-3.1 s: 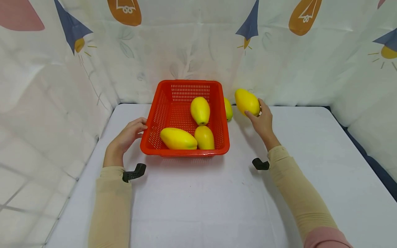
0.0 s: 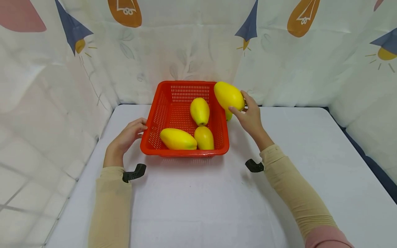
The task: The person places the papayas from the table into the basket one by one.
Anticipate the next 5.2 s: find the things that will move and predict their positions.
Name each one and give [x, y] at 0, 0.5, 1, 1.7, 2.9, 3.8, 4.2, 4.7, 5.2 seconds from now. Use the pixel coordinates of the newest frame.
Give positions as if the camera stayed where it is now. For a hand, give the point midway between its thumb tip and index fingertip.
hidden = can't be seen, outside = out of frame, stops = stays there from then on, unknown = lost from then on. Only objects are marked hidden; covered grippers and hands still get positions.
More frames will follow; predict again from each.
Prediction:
yellow papaya: [229, 97] [226, 97] [224, 96] [222, 96] [198, 111] stops
right hand: [230, 98] [226, 96] [223, 96] [221, 96] [220, 98] [228, 101] stops

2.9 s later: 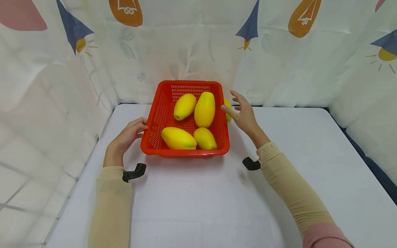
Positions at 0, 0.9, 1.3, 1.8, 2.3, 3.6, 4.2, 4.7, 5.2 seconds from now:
right hand: [220, 98] [229, 101] stops

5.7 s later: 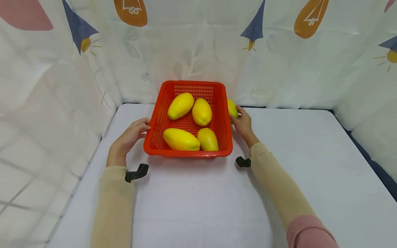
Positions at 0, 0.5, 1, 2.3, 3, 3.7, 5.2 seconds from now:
greenish-yellow papaya: [231, 109] [233, 107] [237, 103] [222, 96] [211, 103] [204, 107] [196, 122]
right hand: [227, 110] [231, 108] [237, 104] [222, 98] [210, 103] [202, 107] [194, 118]

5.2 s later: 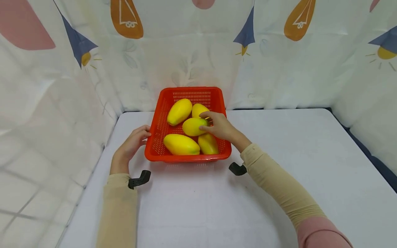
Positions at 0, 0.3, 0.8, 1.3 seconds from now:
right hand: [193, 122] [193, 123] [195, 121] [203, 120]

